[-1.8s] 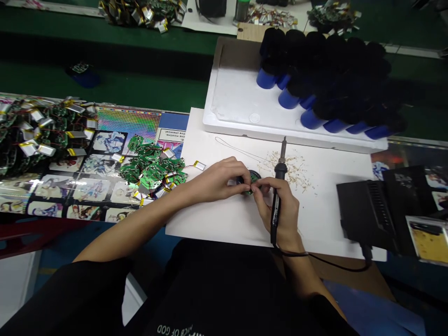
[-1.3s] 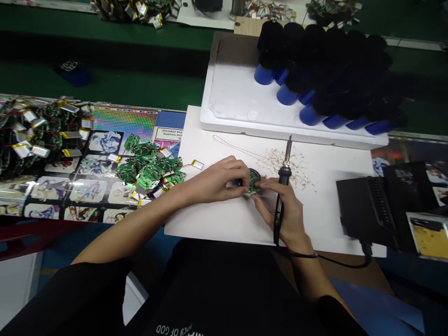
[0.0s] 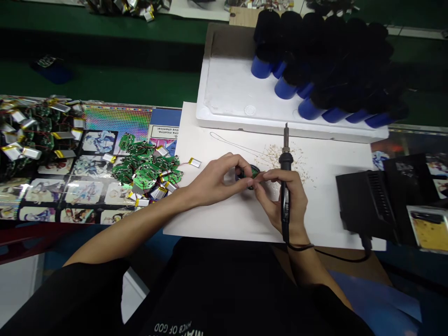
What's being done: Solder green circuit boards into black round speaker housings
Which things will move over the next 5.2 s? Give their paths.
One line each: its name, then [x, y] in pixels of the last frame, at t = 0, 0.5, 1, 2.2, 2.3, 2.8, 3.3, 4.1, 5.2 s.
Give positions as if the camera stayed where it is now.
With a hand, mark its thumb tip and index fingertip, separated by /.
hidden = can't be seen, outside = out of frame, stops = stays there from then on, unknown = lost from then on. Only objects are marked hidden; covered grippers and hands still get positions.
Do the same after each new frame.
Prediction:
black soldering iron: [285, 182] [285, 183] [320, 181] [314, 197] [314, 197] [313, 197] [326, 198] [280, 182] [277, 185]
left hand: [253, 182]/[250, 179] [251, 182]/[249, 184] [244, 181]/[245, 184] [244, 180]/[245, 184] [244, 180]/[245, 184] [244, 181]/[245, 184] [244, 181]/[245, 184] [246, 182]/[245, 184] [248, 183]/[248, 185]
right hand: [256, 183]/[264, 177] [257, 186]/[262, 179] [333, 189]/[331, 163] [300, 199]/[295, 191] [300, 197]/[296, 190] [298, 195]/[295, 190] [314, 194]/[316, 186] [255, 190]/[259, 182] [253, 188]/[257, 180]

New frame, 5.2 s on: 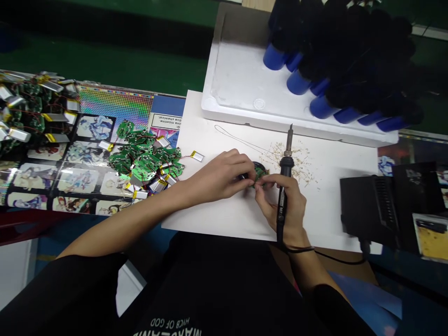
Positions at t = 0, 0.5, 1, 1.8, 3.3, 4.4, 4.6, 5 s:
black soldering iron: [283, 185] [299, 193] [329, 233] [315, 242] [335, 235] [322, 205] [318, 203] [317, 205]
black and blue round speaker housing: [255, 174] [258, 174] [257, 175] [256, 175] [257, 175] [262, 175] [258, 175] [237, 141]
green circuit board with battery: [258, 174] [261, 176] [260, 177] [260, 176] [259, 177] [267, 179] [264, 179] [241, 146]
left hand: [253, 181]/[252, 183] [253, 183]/[252, 185] [253, 181]/[252, 184] [254, 181]/[252, 183] [254, 181]/[252, 184] [253, 187]/[255, 181] [251, 192]/[256, 179] [230, 165]/[220, 148]
right hand: [257, 186]/[262, 179] [272, 196]/[277, 186] [325, 225]/[318, 217] [293, 218]/[295, 224] [323, 216]/[322, 219] [306, 188]/[310, 184] [302, 188]/[307, 183] [301, 189]/[305, 183]

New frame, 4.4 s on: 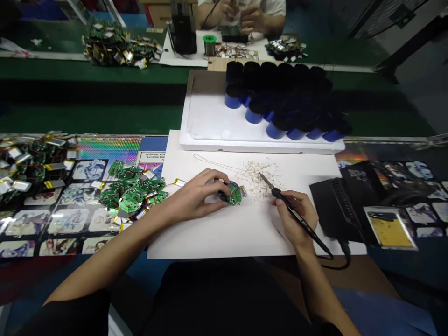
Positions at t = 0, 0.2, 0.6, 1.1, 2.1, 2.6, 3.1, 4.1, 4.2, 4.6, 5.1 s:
black soldering iron: [293, 212] [291, 211] [290, 213] [291, 211] [298, 196] [295, 196] [293, 195] [278, 192] [277, 193] [277, 192] [256, 204]
black and blue round speaker housing: [230, 192] [231, 192] [199, 169] [137, 112] [92, 107] stops
green circuit board with battery: [235, 195] [236, 195] [204, 172] [143, 109] [104, 103] stops
black and blue round speaker housing: [234, 96] [234, 96] [234, 96] [234, 96] [223, 178] [222, 195] [222, 195] [222, 195] [221, 195] [231, 192] [230, 193]
green circuit board with battery: hidden hidden hidden hidden hidden hidden [123, 152] [249, 184] [249, 185] [249, 185] [231, 195]
left hand: [227, 203]/[229, 198] [228, 209]/[230, 196] [202, 187]/[193, 174] [149, 117]/[135, 108] [223, 195]/[216, 184] [123, 164]/[131, 159] [122, 155]/[114, 154] [215, 209]/[236, 181] [224, 214]/[241, 183] [230, 213]/[242, 177] [230, 192]/[227, 191]
right hand: [276, 198]/[281, 194] [275, 198]/[279, 193] [274, 200]/[277, 194] [279, 198]/[280, 190] [285, 202]/[277, 196] unknown

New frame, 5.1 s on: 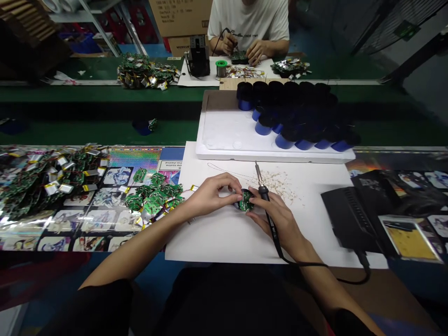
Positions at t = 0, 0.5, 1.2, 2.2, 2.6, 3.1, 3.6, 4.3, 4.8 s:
black soldering iron: [268, 210] [265, 208] [271, 203] [320, 209] [304, 215] [299, 214] [296, 214] [308, 213] [301, 211]
left hand: [244, 198]/[241, 197] [248, 198]/[246, 198] [248, 201]/[246, 203] [239, 204]/[239, 207] stops
right hand: [250, 212]/[249, 199] [245, 211]/[248, 200] [251, 204]/[252, 198] [305, 202]/[301, 199] [284, 210]/[283, 205] [279, 212]/[277, 207] [278, 212]/[277, 208] [293, 210]/[292, 206] [286, 204]/[283, 195]

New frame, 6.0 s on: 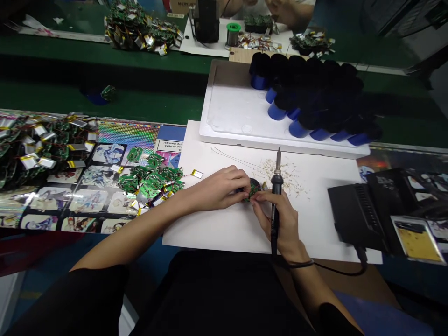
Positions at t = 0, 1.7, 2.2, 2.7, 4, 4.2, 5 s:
black soldering iron: [276, 201] hidden [311, 244] [313, 241] [198, 188] [250, 166] [332, 225]
left hand: [249, 195]/[247, 198] [250, 194]/[249, 195] [250, 195]/[248, 195] [250, 195]/[248, 194] [233, 182]/[246, 187] [248, 195]/[254, 191] [247, 200]/[255, 187]

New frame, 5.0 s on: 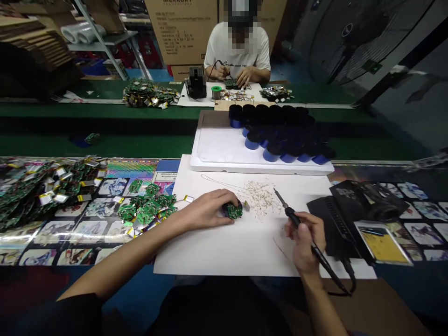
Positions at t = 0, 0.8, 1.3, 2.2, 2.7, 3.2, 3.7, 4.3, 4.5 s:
black soldering iron: [306, 235] [289, 230] [292, 232] [284, 220] [287, 226] [283, 221] [291, 228] [289, 231] [287, 229]
black and blue round speaker housing: [232, 208] [215, 185] [187, 166] [182, 160] [157, 130] [157, 134] [157, 138] stops
green circuit board with battery: [234, 212] [220, 191] [189, 170] [186, 168] [160, 127] [159, 130] stops
black and blue round speaker housing: [237, 119] [237, 119] [237, 119] [237, 119] [237, 119] [237, 119] [235, 117] [236, 215] [236, 215]
left hand: [232, 219]/[238, 206] [210, 193]/[219, 186] [193, 178]/[189, 164] [181, 171]/[192, 163] [168, 137]/[160, 128] [182, 124]/[179, 116] [235, 121]/[231, 120] [229, 227]/[230, 221] [218, 210]/[220, 200]
right hand: [298, 222]/[296, 214] [278, 219]/[278, 212] [281, 217]/[279, 212] [279, 219]/[280, 211] [280, 218]/[279, 212] [279, 220]/[276, 212] [280, 221]/[280, 213] [277, 221]/[278, 213] [274, 221]/[277, 212]

